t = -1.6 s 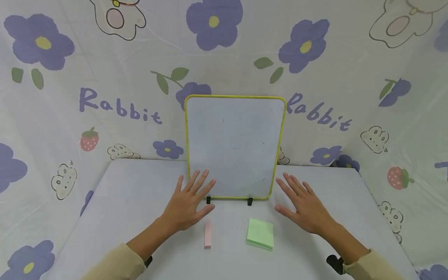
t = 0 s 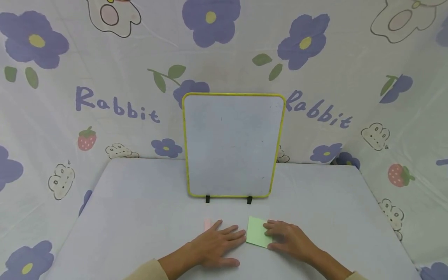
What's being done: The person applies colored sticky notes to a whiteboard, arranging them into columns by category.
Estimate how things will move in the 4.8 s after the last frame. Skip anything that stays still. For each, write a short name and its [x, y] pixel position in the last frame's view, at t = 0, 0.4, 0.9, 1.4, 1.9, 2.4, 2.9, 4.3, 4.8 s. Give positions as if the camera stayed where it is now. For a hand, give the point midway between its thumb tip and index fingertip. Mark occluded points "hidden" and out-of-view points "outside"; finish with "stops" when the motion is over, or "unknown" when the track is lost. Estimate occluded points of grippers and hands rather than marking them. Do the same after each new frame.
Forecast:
green square sticky note: [259, 232] [260, 232] [260, 231] [260, 228] [260, 226] [260, 223] [260, 221] [260, 149] [260, 132]
right hand: [266, 230] [266, 231] [266, 226] [266, 224] [267, 222] [266, 217] [267, 210] [270, 150] [270, 134]

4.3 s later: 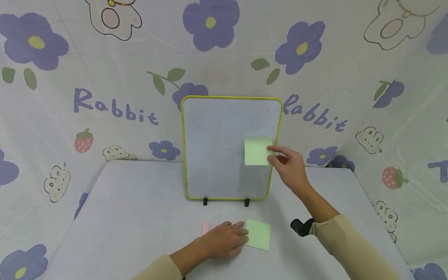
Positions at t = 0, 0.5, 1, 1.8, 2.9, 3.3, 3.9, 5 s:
green square sticky note: [258, 152] [258, 135] [257, 130] stops
left hand: [246, 234] [247, 234] [251, 194] [243, 133] stops
right hand: [267, 152] [268, 137] [268, 132] [266, 131] [254, 133] [252, 133] [260, 132] [269, 134]

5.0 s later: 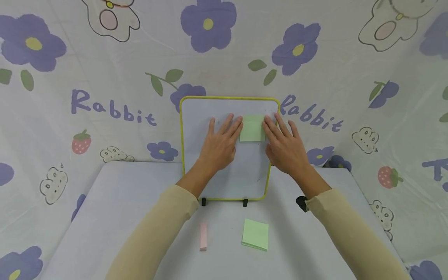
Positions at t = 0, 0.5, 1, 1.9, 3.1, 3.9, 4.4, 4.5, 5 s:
left hand: [241, 134] [241, 135] [237, 161] [240, 224] [239, 233] stops
right hand: [267, 134] [267, 136] [267, 161] [261, 220] [262, 230] [262, 223] [263, 223] [263, 223] [262, 219]

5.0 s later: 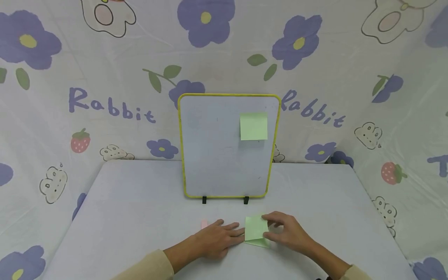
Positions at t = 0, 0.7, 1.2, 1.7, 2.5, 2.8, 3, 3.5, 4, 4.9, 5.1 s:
green square sticky note: [256, 228] [250, 189] [252, 165] [252, 157] stops
right hand: [262, 217] [259, 183] [263, 161] [263, 154] [261, 154] [261, 153] [261, 153] [261, 154] [262, 153] [251, 159] [251, 158]

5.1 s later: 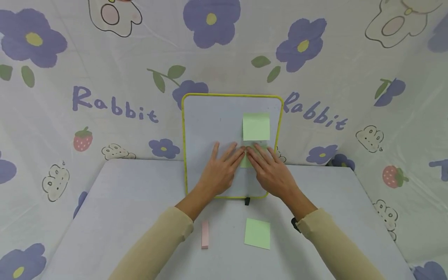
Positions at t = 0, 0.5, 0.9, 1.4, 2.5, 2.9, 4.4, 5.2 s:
right hand: [253, 159] [259, 159] [266, 159] [268, 159] [267, 161] [253, 177] [211, 223] [212, 225]

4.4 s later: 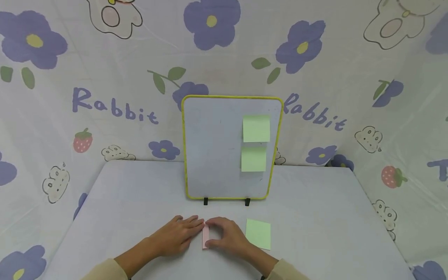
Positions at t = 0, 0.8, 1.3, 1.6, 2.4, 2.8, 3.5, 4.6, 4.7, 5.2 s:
narrow pink sticky note: [206, 236] [206, 235] [206, 234] [206, 231] [205, 230] [206, 228] [205, 222] [219, 183] [219, 179] [223, 150]
right hand: [211, 224] [212, 226] [212, 223] [212, 221] [210, 221] [210, 220] [210, 215] [223, 181] [224, 178] [227, 152]

